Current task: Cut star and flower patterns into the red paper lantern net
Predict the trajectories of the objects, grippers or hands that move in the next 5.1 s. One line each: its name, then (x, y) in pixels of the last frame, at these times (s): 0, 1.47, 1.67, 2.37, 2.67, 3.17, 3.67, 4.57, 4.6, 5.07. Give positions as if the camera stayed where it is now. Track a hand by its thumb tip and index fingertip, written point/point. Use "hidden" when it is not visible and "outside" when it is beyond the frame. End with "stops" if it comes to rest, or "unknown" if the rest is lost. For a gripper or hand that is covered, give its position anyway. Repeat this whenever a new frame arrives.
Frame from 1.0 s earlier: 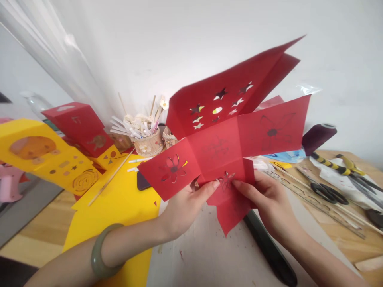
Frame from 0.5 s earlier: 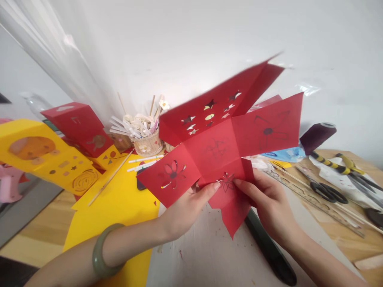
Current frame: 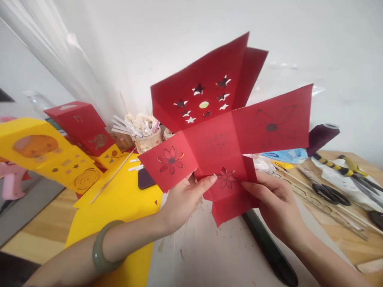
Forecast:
red paper lantern net: (217, 143) (199, 177) (213, 153) (229, 183) (226, 185) (225, 186) (223, 181) (220, 196) (220, 196) (217, 197)
left hand: (214, 174)/(217, 168) (223, 181)/(224, 172) (219, 175)/(221, 165) (226, 186)/(220, 163) (225, 185)/(218, 164) (225, 185)/(220, 166) (224, 187)/(227, 173) (223, 187)/(226, 170) (223, 186)/(226, 170) (219, 180)/(219, 168)
right hand: (241, 180)/(231, 174) (231, 195)/(225, 186) (229, 197)/(223, 187) (237, 186)/(228, 176) (236, 186)/(229, 178) (235, 185)/(231, 185) (233, 186)/(232, 185) (234, 184)/(231, 187) (233, 184)/(230, 187) (239, 183)/(230, 182)

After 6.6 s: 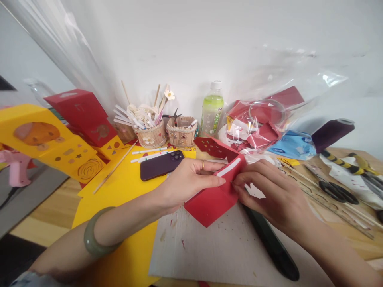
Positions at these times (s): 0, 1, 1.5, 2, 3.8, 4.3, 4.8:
red paper lantern net: (218, 187) (230, 184) (230, 188) (229, 180) (217, 194) (212, 193) (212, 176)
dark green craft knife: (271, 242) (271, 242) (271, 242) (271, 242) hidden hidden (275, 175)
left hand: (229, 182)/(239, 168) (201, 200)/(207, 195) (192, 213)/(200, 203) (192, 194)/(194, 201) (200, 234)/(205, 224) (196, 232)/(201, 225) (201, 233)/(205, 228)
right hand: (236, 181)/(236, 186) (266, 155)/(262, 152) (251, 207)/(249, 204) (264, 216)/(233, 202) unknown

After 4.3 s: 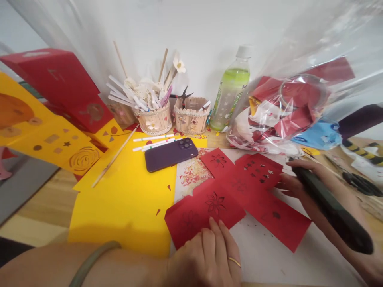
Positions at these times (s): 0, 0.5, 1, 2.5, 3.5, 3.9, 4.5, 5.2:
red paper lantern net: (236, 190) (238, 170) (226, 166) (223, 164) (223, 165) (222, 164) (222, 164) (225, 168)
dark green craft knife: hidden (337, 174) hidden (262, 201) (268, 197) (267, 204) (272, 197) (284, 195)
left hand: (223, 236)/(226, 225) (227, 235)/(228, 227) (232, 224)/(237, 209) (230, 221)/(236, 209) (228, 218)/(235, 207) (227, 217)/(235, 206) (226, 218)/(234, 207) (215, 200)/(216, 175)

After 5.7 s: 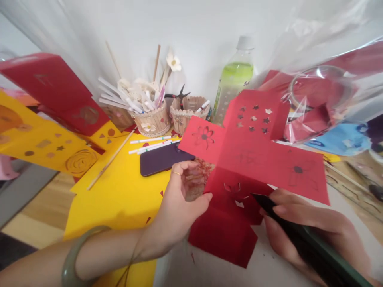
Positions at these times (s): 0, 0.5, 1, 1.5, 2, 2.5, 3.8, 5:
red paper lantern net: (242, 167) (235, 172) (231, 172) (230, 171) (226, 172) (225, 177) (223, 172) (207, 154)
dark green craft knife: (298, 233) (317, 262) (313, 259) (312, 259) (303, 255) (314, 252) (310, 243) (335, 201)
left hand: (211, 192)/(202, 169) (233, 216)/(232, 197) (236, 216)/(234, 194) (235, 217)/(233, 196) (239, 215)/(236, 196) (215, 192)/(218, 200) (224, 209)/(229, 205) (217, 192)/(218, 185)

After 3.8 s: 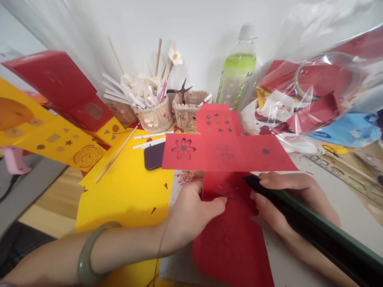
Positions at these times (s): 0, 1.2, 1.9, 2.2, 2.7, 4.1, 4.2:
red paper lantern net: (226, 163) (210, 145) (219, 161) (219, 160) (222, 162) (217, 160) (217, 159)
dark green craft knife: (314, 227) (340, 185) (307, 218) (308, 219) (314, 222) (314, 212) (314, 210)
left hand: (228, 199)/(232, 195) (220, 181)/(221, 175) (223, 193)/(223, 185) (224, 190)/(222, 184) (225, 196)/(224, 190) (227, 196)/(224, 184) (227, 195)/(223, 183)
right hand: (256, 191)/(259, 186) (285, 179)/(294, 164) (228, 188)/(234, 183) (228, 187)/(236, 182) (228, 189)/(234, 176) (231, 183)/(237, 173) (232, 182)/(237, 174)

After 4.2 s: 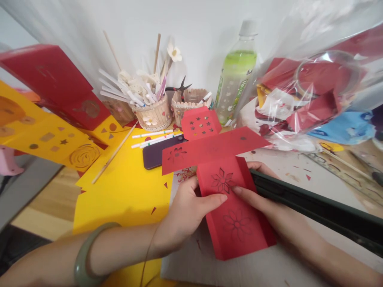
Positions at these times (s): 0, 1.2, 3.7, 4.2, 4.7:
red paper lantern net: (218, 158) (219, 158) (230, 153) (233, 153) (233, 154)
dark green craft knife: (317, 207) (317, 206) hidden (334, 217) hidden
left hand: (229, 194)/(225, 182) (222, 186)/(221, 177) (233, 195)/(230, 181) (230, 199)/(231, 182) (235, 195)/(232, 184)

